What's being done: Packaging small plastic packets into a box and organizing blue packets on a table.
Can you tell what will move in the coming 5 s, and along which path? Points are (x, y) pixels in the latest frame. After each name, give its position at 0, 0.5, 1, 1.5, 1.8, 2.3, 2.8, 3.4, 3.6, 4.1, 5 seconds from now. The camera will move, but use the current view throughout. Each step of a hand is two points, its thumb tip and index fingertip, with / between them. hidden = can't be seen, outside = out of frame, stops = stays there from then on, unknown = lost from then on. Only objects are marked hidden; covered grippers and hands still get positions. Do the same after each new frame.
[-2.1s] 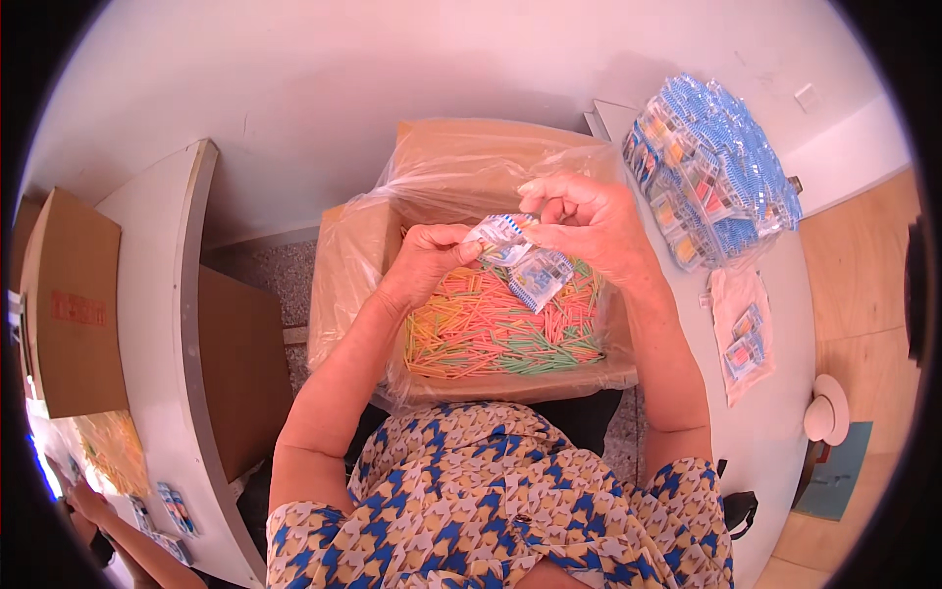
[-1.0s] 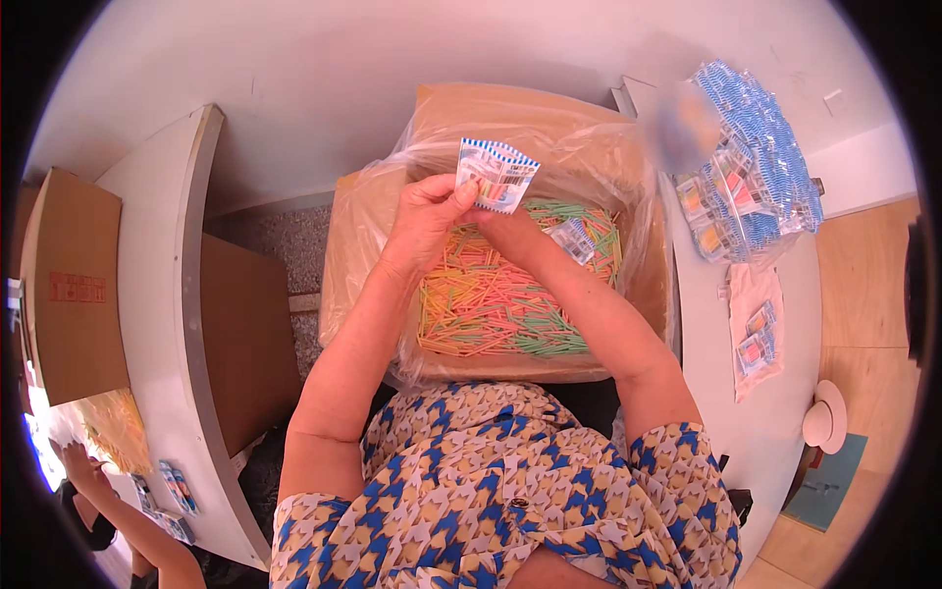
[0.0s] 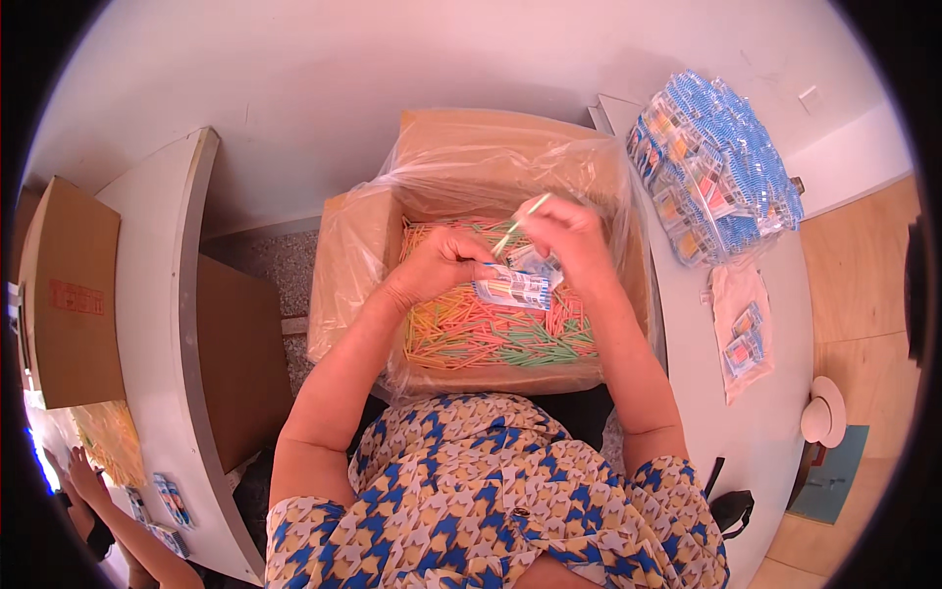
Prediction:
blue and white plastic packet: (512, 287) (514, 280) (508, 252) (504, 232) (508, 235) (527, 227) (665, 318) (732, 364) stops
blue and white plastic packet: (536, 262) (536, 262) (536, 262) (536, 262) (536, 262) (536, 262) (536, 262) (536, 262) (544, 269) (578, 248) (470, 187)
bunch of green sticks: (520, 224) (504, 237) (555, 208) (566, 214) (547, 214) (521, 242) hidden hidden hidden hidden hidden
left hand: (491, 278)/(493, 274) (490, 272)/(494, 268) (486, 252)/(494, 245) (481, 233)/(489, 228) (484, 238)/(492, 230) (509, 264)/(518, 251) (538, 307)/(542, 296) (523, 270)/(517, 238) (518, 261)/(513, 240) (543, 246)/(548, 251) (454, 187)/(460, 193)
right hand: (523, 227)/(525, 226) (501, 251)/(506, 247) (558, 203)/(555, 205) (576, 204)/(573, 204) (539, 217)/(538, 213) (543, 230)/(545, 199) (679, 321)/(685, 304) (745, 360)/(761, 353) (735, 347)/(749, 335) (564, 245)/(571, 245) (454, 272)/(441, 259)

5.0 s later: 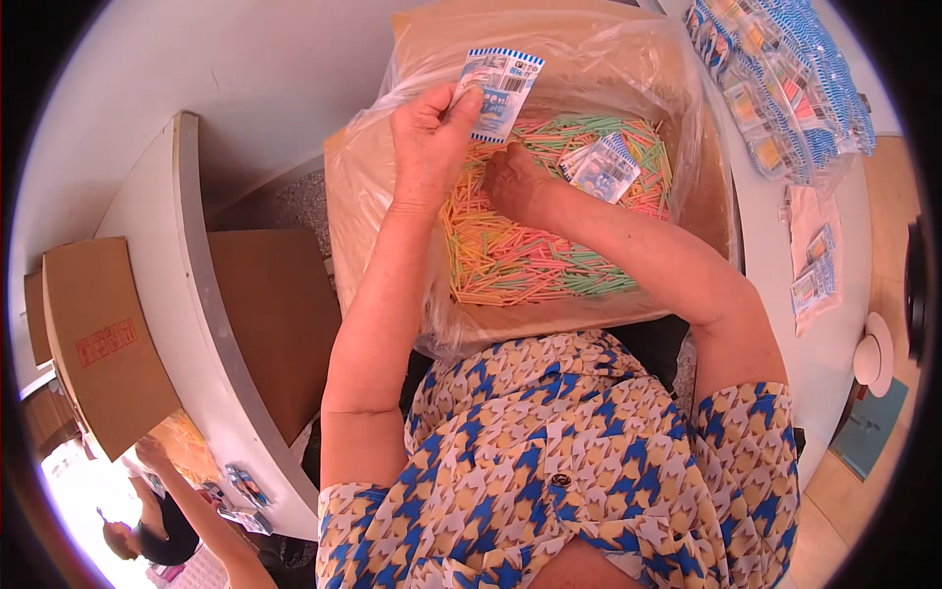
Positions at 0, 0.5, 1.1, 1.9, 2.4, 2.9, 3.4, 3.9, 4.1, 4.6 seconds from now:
blue and white plastic packet: (496, 94) (512, 232) (577, 233) (578, 221) (562, 191) (576, 211) (566, 207) (583, 228) (568, 225) (595, 230)
bunch of pink and yellow sticks: hidden (489, 163) (542, 170) (533, 148) (512, 132) (529, 141) (513, 135) (551, 157) (551, 145) (576, 152)
left hand: (475, 94)/(485, 100) (489, 204)/(486, 199) (542, 209)/(548, 202) (544, 196)/(548, 190) (525, 170)/(530, 161) (542, 186)/(547, 180) (535, 176)/(541, 168) (553, 203)/(558, 193) (552, 203)/(552, 192) (555, 203)/(562, 195)
right hand: (496, 187)/(478, 173) (512, 168)/(505, 161) (563, 193)/(561, 190) (555, 153)/(547, 141) (522, 185)/(504, 161) (560, 156)/(555, 152) (557, 198)/(548, 203) (577, 140)/(573, 146) (515, 158)/(550, 143) (558, 136)/(570, 143)

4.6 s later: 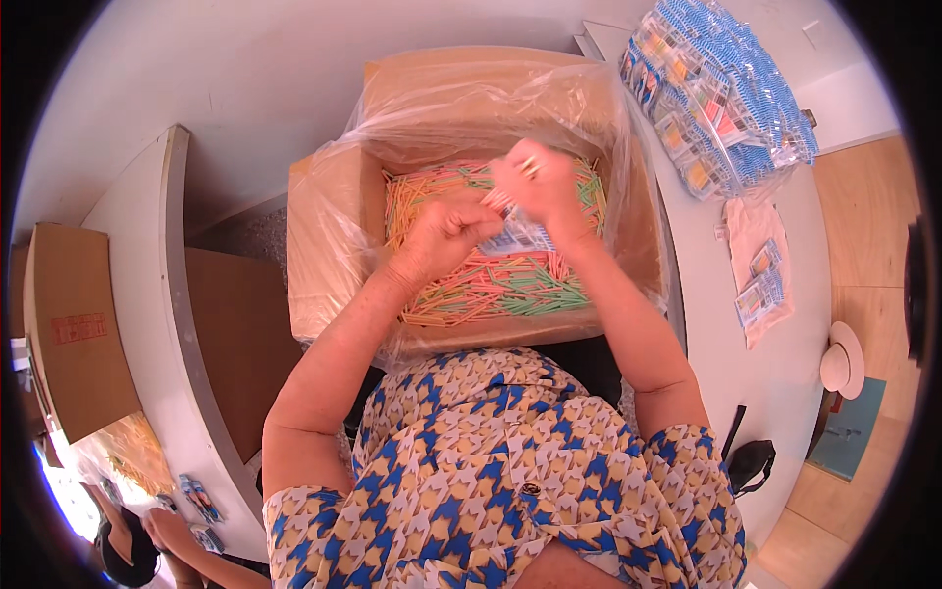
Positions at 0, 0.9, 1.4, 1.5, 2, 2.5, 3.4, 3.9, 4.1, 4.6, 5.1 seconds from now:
blue and white plastic packet: (515, 236) (515, 232) (515, 229) (522, 224) (560, 227) (665, 234) (750, 304) stops
blue and white plastic packet: (546, 199) (546, 199) (546, 199) (546, 199) (546, 199) (546, 199) (546, 199) (550, 203) (558, 202) (592, 208) (505, 178)
bunch of pink and yellow sticks: (512, 183) (560, 206) (543, 199) (534, 196) (556, 206) hidden hidden hidden hidden hidden hidden
left hand: (493, 228)/(499, 220) (497, 235)/(507, 224) (500, 236)/(512, 226) (499, 233)/(511, 226) (503, 224)/(515, 221) (598, 235)/(615, 229) (516, 215)/(505, 173) (522, 213)/(512, 184) (528, 203)/(520, 179) (550, 185)/(545, 182) (474, 172)/(475, 174)
right hand: (496, 168)/(508, 175) (537, 185)/(548, 202) (516, 198)/(533, 192) (520, 207)/(533, 185) (566, 238)/(579, 187) (628, 252)/(651, 208) (743, 276)/(760, 264) (624, 258)/(625, 245) (628, 256)/(628, 246) (617, 229)/(626, 218) (514, 173)/(516, 182)

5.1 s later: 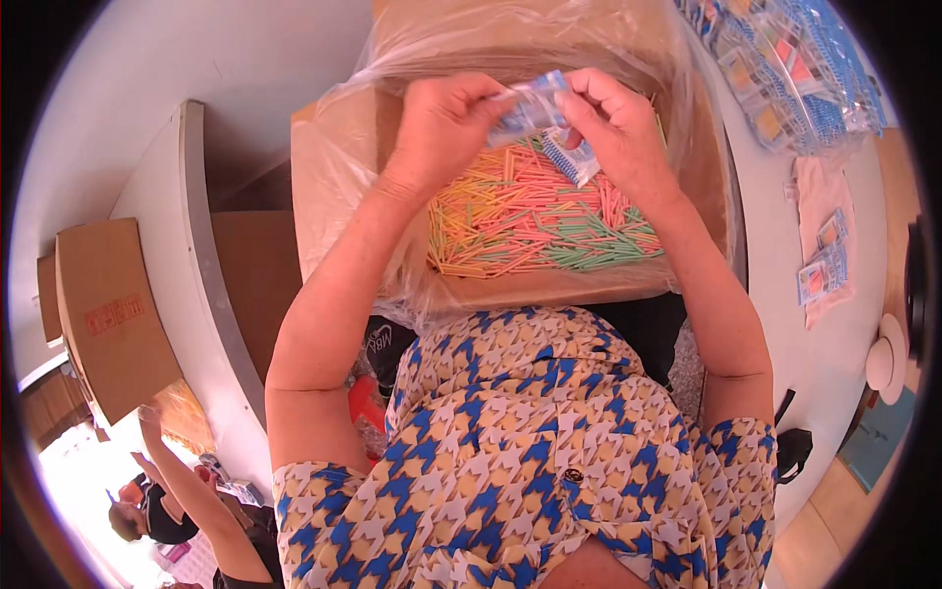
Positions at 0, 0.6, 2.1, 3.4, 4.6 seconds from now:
blue and white plastic packet: (528, 109) (463, 71) (434, 71) (416, 69) (419, 72)
left hand: (509, 106)/(510, 108) (441, 82)/(445, 80) (409, 72)/(425, 73) (396, 74)/(412, 73) (399, 77)/(416, 73)
right hand: (556, 107)/(559, 117) (473, 197)/(465, 190) (447, 156)/(430, 154) (461, 95)/(466, 101) outside

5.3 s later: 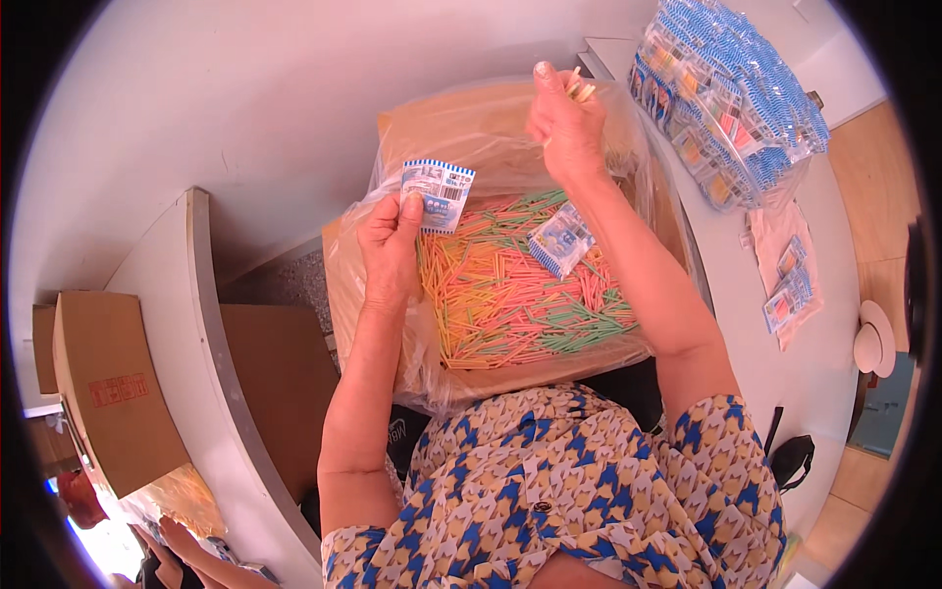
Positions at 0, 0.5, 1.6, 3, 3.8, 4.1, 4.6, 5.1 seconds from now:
blue and white plastic packet: (434, 196) (529, 216) (601, 238) (589, 241) (763, 299) (776, 309) stops
bunch of yellow sticks: (578, 90) (630, 184) (620, 210) hidden (759, 303) (773, 312) hidden hidden
left hand: (420, 199)/(430, 195) (505, 230)/(510, 221) (578, 237)/(591, 237) (595, 276)/(591, 268) (579, 279)/(584, 270) (549, 243)/(547, 233) (554, 238)/(537, 216) (544, 219)/(535, 209)
right hand: (544, 67)/(552, 100) (640, 113)/(615, 159) (636, 182)/(601, 199) (613, 217)/(599, 187) (767, 308)/(771, 297) (792, 308)/(804, 301) (730, 297)/(732, 287) (699, 287)/(701, 277)

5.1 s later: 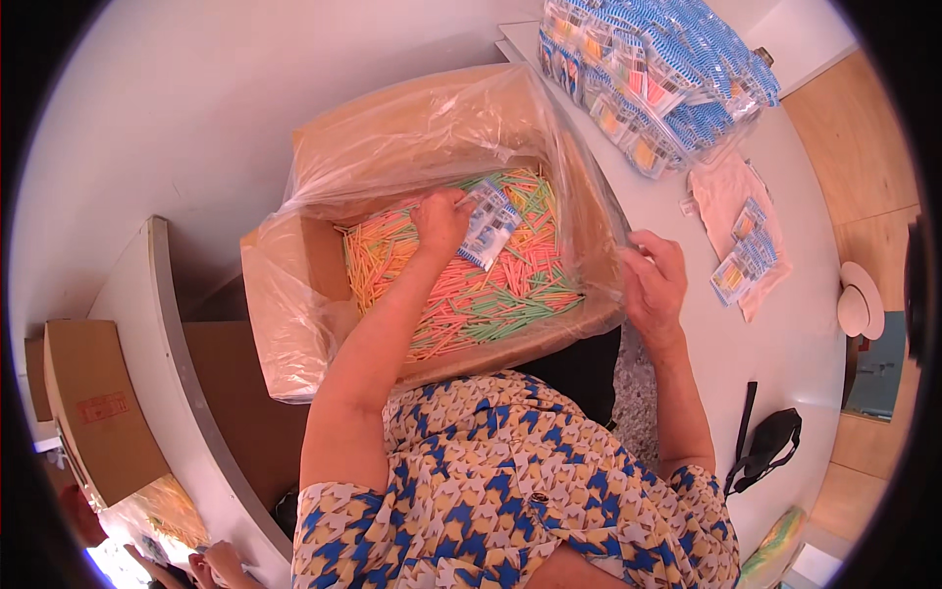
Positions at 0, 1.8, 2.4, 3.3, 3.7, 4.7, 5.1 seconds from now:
blue and white plastic packet: (487, 221) (281, 208) (279, 198) (291, 201) (439, 251) (489, 258) (482, 247)
bunch of yellow sticks: hidden hidden (412, 232) (431, 211) (524, 168) (554, 200) (559, 279)
left hand: (470, 209)/(461, 201) (324, 201)/(334, 208) (319, 200)/(330, 197) (318, 201)/(329, 196) (453, 234)/(468, 228) (502, 249)/(507, 244) (494, 240)/(502, 239)
right hand: (627, 260)/(624, 248) (368, 219)/(358, 211) (408, 248)/(413, 259) (416, 208)/(424, 231) (501, 172)/(491, 188) (517, 208)/(532, 215) (540, 280)/(554, 280)

